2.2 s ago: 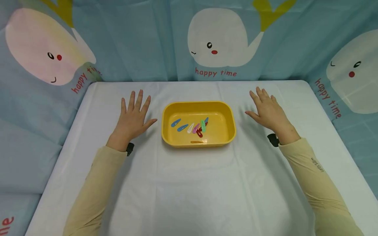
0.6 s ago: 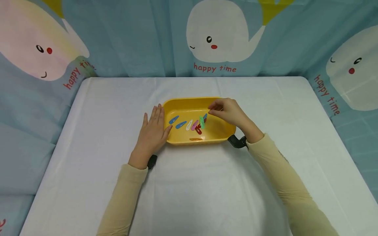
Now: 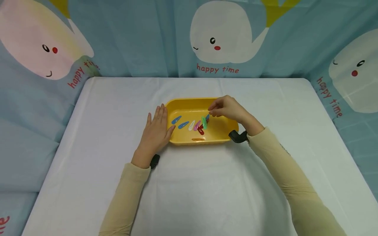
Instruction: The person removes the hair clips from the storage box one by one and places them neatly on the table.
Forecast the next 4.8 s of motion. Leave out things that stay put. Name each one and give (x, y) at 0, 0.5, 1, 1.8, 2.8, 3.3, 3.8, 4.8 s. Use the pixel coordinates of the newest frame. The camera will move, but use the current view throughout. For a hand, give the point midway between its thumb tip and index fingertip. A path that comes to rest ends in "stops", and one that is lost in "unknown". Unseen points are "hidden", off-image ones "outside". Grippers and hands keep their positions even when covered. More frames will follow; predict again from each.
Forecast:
green hair clip: (205, 122) (205, 122) (205, 122) (202, 121) (206, 118) (215, 109) (231, 105) (242, 113)
right hand: (206, 111) (203, 117) (205, 122) (202, 124) (205, 118) (214, 110) (230, 106) (241, 113)

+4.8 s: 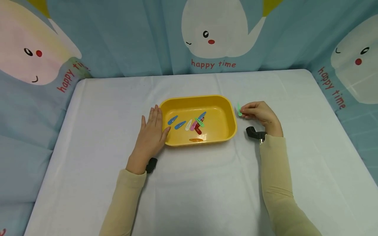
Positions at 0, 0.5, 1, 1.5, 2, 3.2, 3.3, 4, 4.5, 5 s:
right hand: (239, 110) (236, 113) (236, 113) (238, 113) (241, 111) (239, 101) (239, 101) (225, 102) (209, 106) (197, 111)

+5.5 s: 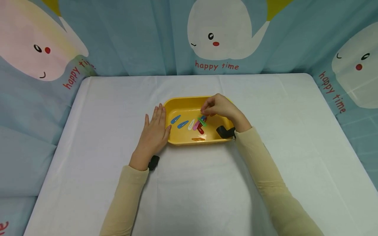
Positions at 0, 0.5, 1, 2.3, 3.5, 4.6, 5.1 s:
green hair clip: (203, 123) (203, 123) (202, 122) (202, 122) (200, 118) (215, 106) (225, 106)
right hand: (198, 112) (199, 117) (199, 120) (200, 121) (198, 118) (214, 108) (224, 108)

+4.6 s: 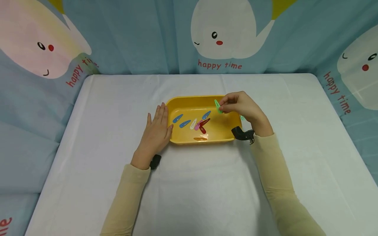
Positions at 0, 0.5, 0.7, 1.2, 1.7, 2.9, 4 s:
green hair clip: (218, 106) (228, 106) (230, 106) (241, 106) (246, 106) (247, 113) (245, 114)
right hand: (217, 107) (227, 108) (229, 107) (239, 105) (245, 105) (246, 112) (245, 114)

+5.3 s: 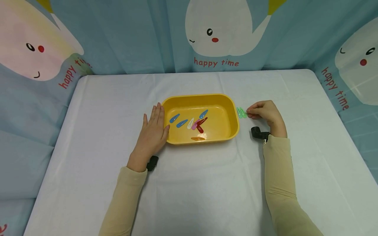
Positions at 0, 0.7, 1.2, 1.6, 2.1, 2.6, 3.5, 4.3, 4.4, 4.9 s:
right hand: (245, 110) (245, 107) (242, 104) (230, 105) (209, 109) (199, 116) (203, 117) (202, 119) stops

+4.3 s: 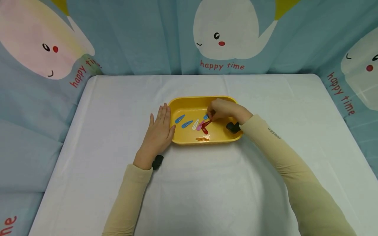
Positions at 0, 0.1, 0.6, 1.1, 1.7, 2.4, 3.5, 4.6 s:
right hand: (208, 120) (208, 120) (206, 121) (202, 118) (203, 119) (200, 122) stops

